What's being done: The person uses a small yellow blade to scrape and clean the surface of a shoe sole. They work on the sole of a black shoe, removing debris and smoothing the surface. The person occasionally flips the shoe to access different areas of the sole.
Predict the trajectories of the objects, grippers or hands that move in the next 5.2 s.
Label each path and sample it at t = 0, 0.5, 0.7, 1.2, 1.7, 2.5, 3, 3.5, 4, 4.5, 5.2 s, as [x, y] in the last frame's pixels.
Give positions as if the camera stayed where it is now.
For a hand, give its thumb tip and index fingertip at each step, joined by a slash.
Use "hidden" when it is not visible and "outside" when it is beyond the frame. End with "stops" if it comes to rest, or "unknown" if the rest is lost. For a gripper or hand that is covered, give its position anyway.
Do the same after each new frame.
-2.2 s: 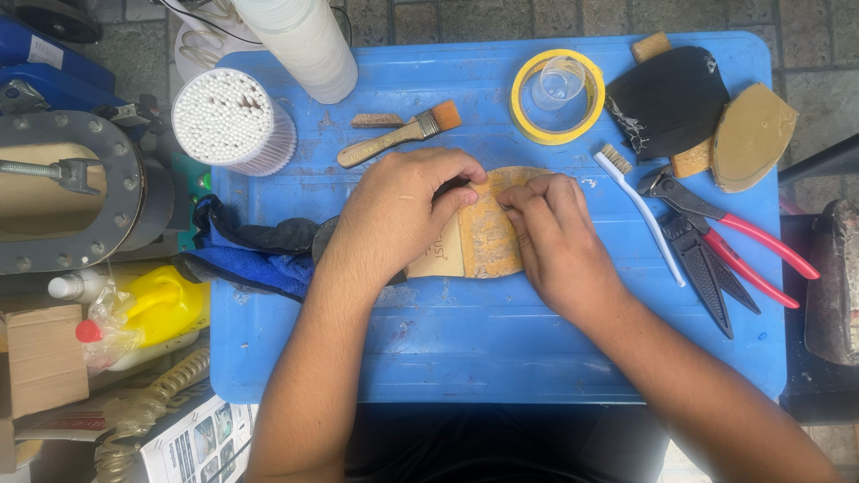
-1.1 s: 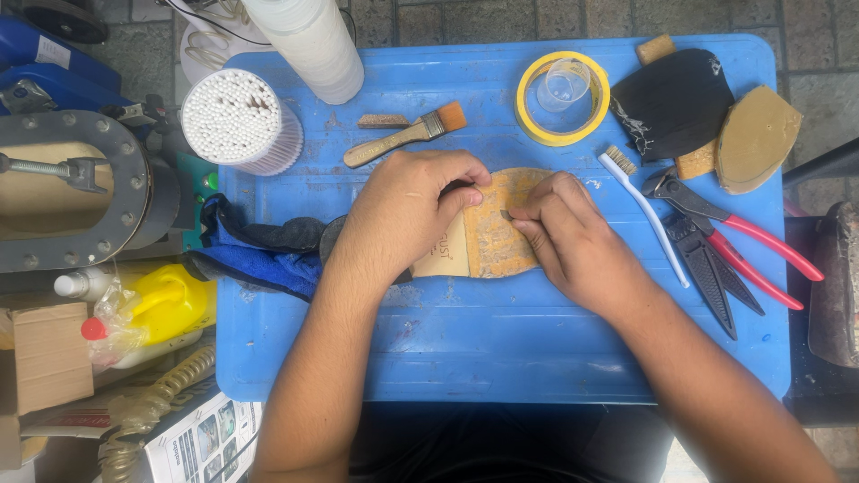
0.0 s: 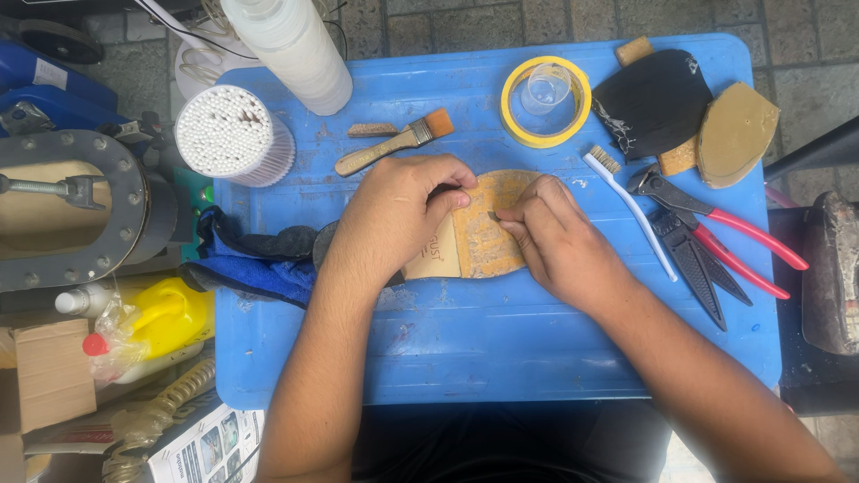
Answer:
small yellow blade: [502, 219] [503, 216] [504, 215] [503, 217] [502, 215] [503, 212] [505, 217] [504, 214] [533, 208] [536, 195] [504, 217]
right hand: [505, 227]/[509, 215] [507, 225]/[508, 209] [503, 224]/[506, 210] [504, 223]/[508, 211] [510, 223]/[510, 213] [508, 218]/[504, 206] [517, 222]/[511, 210] [516, 220]/[507, 210] [514, 220]/[488, 200] [509, 213]/[495, 194] [510, 222]/[498, 208]

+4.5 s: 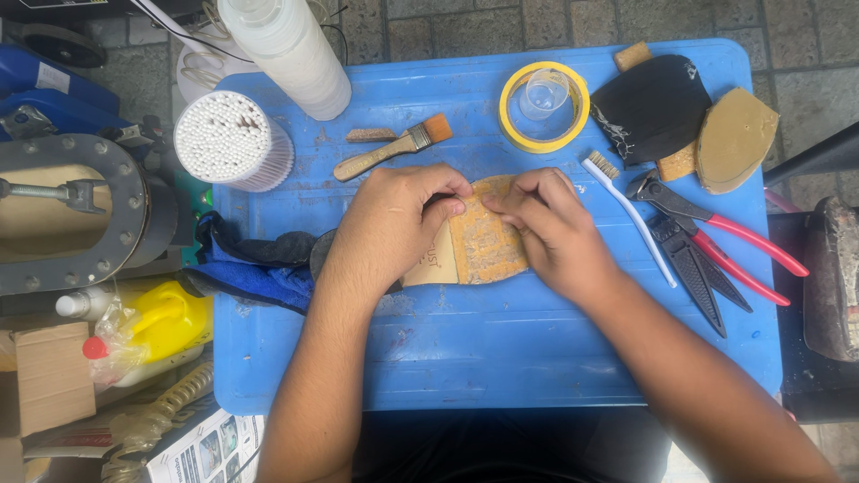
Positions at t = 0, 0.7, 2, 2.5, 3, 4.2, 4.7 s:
black shoe with tan sole: [443, 241] [443, 244] [444, 242] [444, 243] [459, 252] [439, 257] [439, 224]
small yellow blade: [532, 201] [500, 223] [502, 222] [500, 221] hidden [563, 218] [548, 257]
left hand: [465, 206]/[464, 190] [466, 205]/[467, 189] [469, 206]/[468, 190] [466, 205]/[468, 189] [484, 238]/[482, 220] [390, 294]/[422, 231] [392, 215]/[360, 160]
right hand: [505, 219]/[490, 200] [506, 227]/[493, 214] [508, 224]/[499, 214] [511, 224]/[499, 214] [568, 167]/[564, 163] [521, 244]/[531, 212] [515, 300]/[527, 267]

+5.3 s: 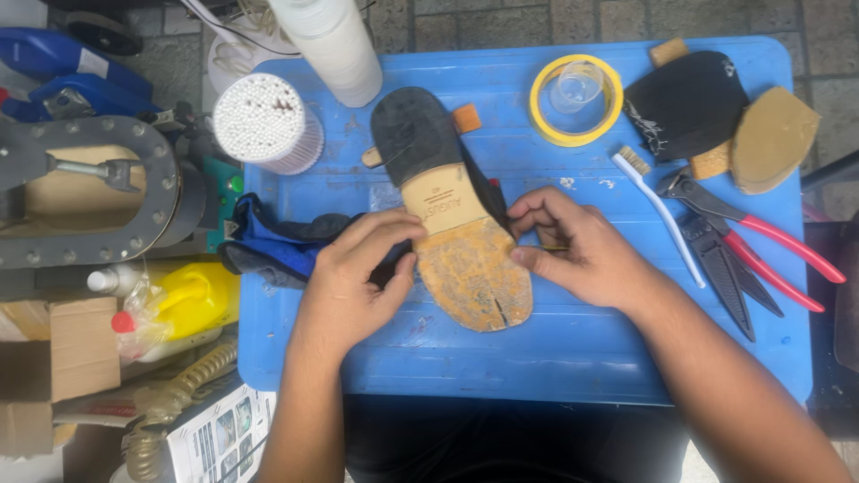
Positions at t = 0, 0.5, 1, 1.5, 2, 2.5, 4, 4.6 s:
black shoe with tan sole: [448, 212] [458, 200] [465, 192] [466, 191] [466, 193] [465, 192] [462, 190] [442, 202]
small yellow blade: [552, 247] [566, 196] [568, 195] [567, 190] [567, 186] [566, 188] [562, 189] [533, 259]
left hand: [413, 258]/[419, 229] [449, 263]/[450, 249] [463, 274]/[468, 263] [477, 269]/[479, 252] [466, 281]/[468, 265] [480, 266]/[484, 248] [496, 230]/[484, 233] [459, 263]/[414, 209]
right hand: [515, 255]/[513, 217] [536, 205]/[543, 181] [524, 208]/[528, 180] [525, 205]/[526, 179] [525, 194]/[526, 179] [523, 194]/[524, 177] [520, 194]/[520, 181] [502, 306]/[496, 212]

